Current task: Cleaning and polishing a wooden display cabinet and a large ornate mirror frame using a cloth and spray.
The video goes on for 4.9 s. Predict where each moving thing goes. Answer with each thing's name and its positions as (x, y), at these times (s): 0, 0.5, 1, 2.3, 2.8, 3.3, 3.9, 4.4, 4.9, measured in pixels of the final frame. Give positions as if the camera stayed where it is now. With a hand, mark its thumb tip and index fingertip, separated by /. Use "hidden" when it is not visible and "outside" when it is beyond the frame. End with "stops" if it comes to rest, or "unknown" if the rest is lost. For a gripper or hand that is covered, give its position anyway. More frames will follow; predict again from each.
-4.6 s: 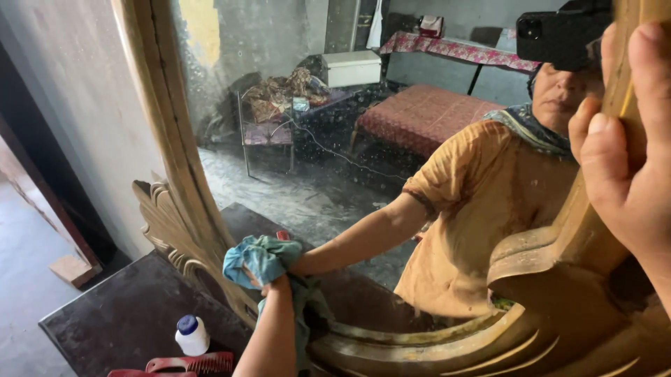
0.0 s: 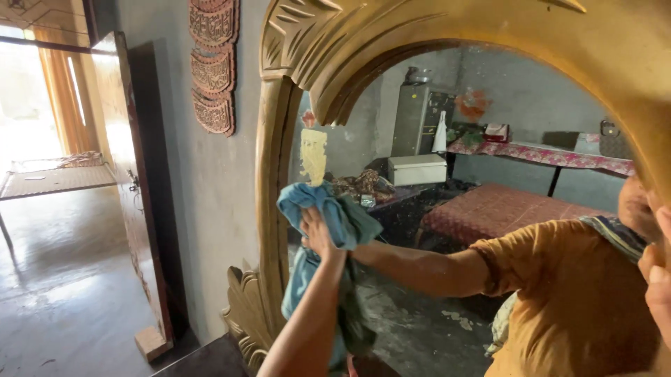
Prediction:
blue-green cloth: (315, 228) (286, 219) (381, 250) (317, 164) (316, 250) (308, 167) (347, 316) (351, 342) (376, 298)
left hand: (327, 213)/(310, 206) (299, 192)/(281, 186) (429, 237)/(403, 218) (352, 145)/(333, 131) (343, 237)/(325, 232) (347, 148)/(325, 126) (345, 295)/(339, 298) (369, 271)/(377, 253) (424, 277)/(394, 237)

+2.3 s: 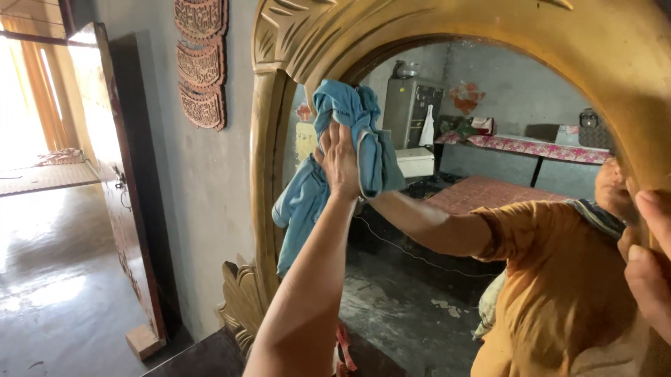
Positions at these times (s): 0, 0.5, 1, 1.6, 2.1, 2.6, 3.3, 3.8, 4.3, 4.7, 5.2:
blue-green cloth: (331, 152) (329, 231) (323, 154) (355, 290) (356, 303) (375, 263) (365, 223) (373, 178) (422, 231) (383, 173) (395, 233)
left hand: (362, 135)/(346, 123) (353, 220)/(337, 215) (357, 138)/(339, 119) (354, 272)/(348, 275) (373, 244)/(380, 230) (417, 246)/(393, 212) (383, 180)/(397, 146) (370, 94)/(365, 63) (493, 168)/(519, 147) (414, 109)/(419, 81) (452, 177)/(447, 146)
right hand: (641, 263)/(653, 217) (598, 233)/(608, 197) (588, 234)/(596, 196) (594, 233)/(605, 201) (588, 235)/(597, 198) (591, 253)/(598, 205) (574, 248)/(578, 199) (570, 243)/(575, 193) (567, 250)/(570, 199) (560, 246)/(567, 200) (562, 242)/(567, 195)

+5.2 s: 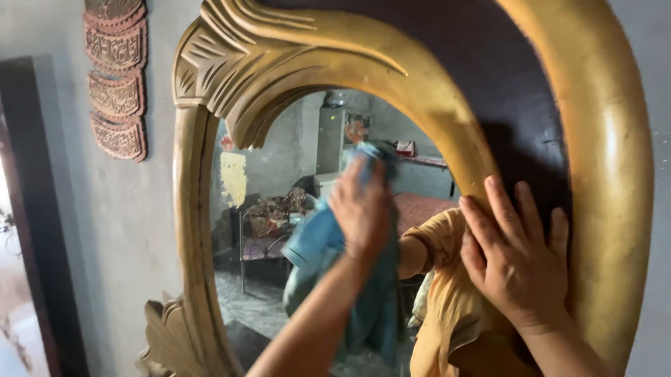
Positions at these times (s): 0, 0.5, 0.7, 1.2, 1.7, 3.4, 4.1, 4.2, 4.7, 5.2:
blue-green cloth: (341, 241) (378, 323) (378, 325) (332, 296) (301, 262) (319, 297) (288, 262) (277, 255) (239, 244) (317, 295)
left hand: (384, 187)/(378, 161) (434, 345)/(452, 337) (429, 345)/(447, 337) (357, 271)/(366, 253) (323, 236)/(324, 212) (344, 283)/(334, 259) (320, 241)/(300, 223) (303, 229)/(283, 211) (246, 211)/(235, 198) (348, 271)/(328, 256)
right hand: (469, 232)/(468, 196) (467, 233)/(469, 199) (466, 234)/(468, 200) (460, 238)/(462, 203) (462, 241)/(468, 210) (475, 237)/(480, 206) (469, 235)/(473, 206) (469, 236)/(472, 205) (465, 237)/(464, 203) (473, 232)/(476, 205)

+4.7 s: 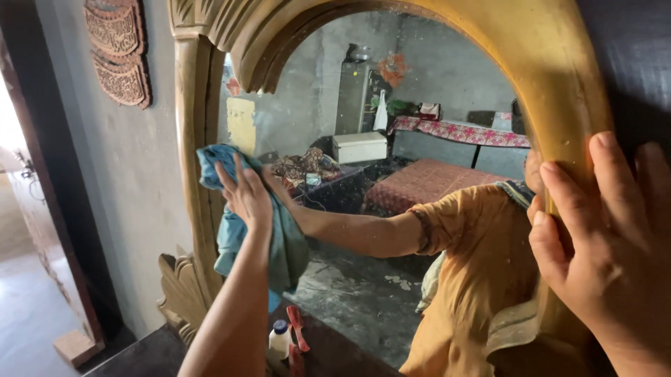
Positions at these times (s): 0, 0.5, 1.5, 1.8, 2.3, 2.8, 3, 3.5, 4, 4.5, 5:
blue-green cloth: (241, 209) (330, 275) (342, 292) (313, 273) (258, 241) (311, 275) (354, 321) (344, 309) (290, 282) (334, 325) (344, 348)
left hand: (248, 172)/(236, 157) (368, 248)/(344, 229) (361, 260)/(339, 242) (327, 240)/(308, 223) (248, 198)/(234, 189) (323, 245)/(303, 230) (377, 290)/(353, 269) (345, 267)/(324, 255) (279, 233)/(264, 231) (345, 290)/(333, 283) (355, 303)/(348, 279)
right hand: (543, 217)/(551, 168) (556, 211)/(569, 172) (549, 208)/(555, 163) (540, 217)/(537, 181) (532, 219)/(525, 185) (557, 216)/(551, 182) (562, 210)/(560, 181) (554, 211)/(550, 182) (534, 213)/(528, 181) (555, 219)/(549, 188) (563, 224)/(554, 193)

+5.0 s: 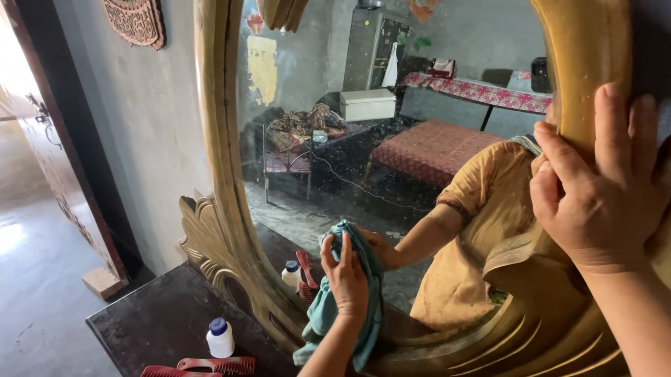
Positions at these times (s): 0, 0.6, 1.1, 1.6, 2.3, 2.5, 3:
blue-green cloth: (342, 293) (343, 287) (342, 279) (341, 273) (365, 333) (372, 321) (361, 327)
left hand: (353, 254)/(347, 232) (358, 252)/(355, 225) (352, 245)/(346, 218) (351, 236)/(348, 210) (418, 324)/(431, 301) (412, 304)/(424, 282) (407, 324)/(424, 302)
right hand: (556, 171)/(550, 141) (559, 171)/(556, 143) (560, 173)/(556, 145) (564, 174)/(559, 146) (543, 164)/(536, 138) (542, 167)/(536, 139) (554, 167)/(547, 135)

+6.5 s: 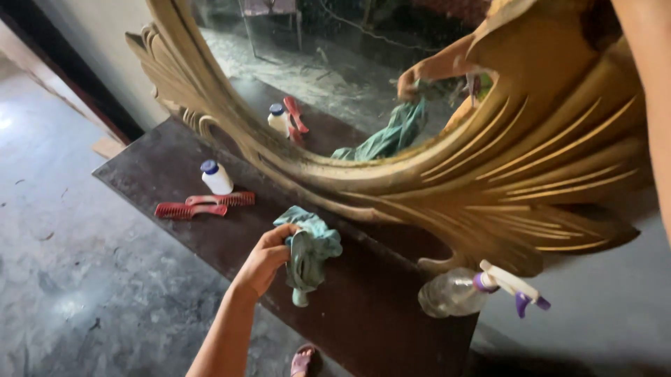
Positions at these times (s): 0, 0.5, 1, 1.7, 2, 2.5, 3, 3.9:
blue-green cloth: (308, 247) (318, 304) (319, 281) (323, 243) (352, 254) (383, 301) (378, 291) (252, 229)
left hand: (297, 252)/(304, 238) (289, 307)/(298, 286) (298, 258)/(312, 237) (350, 256)/(323, 231) (375, 271)/(367, 241) (397, 347)/(397, 305) (385, 332)/(392, 299) (268, 249)/(258, 228)

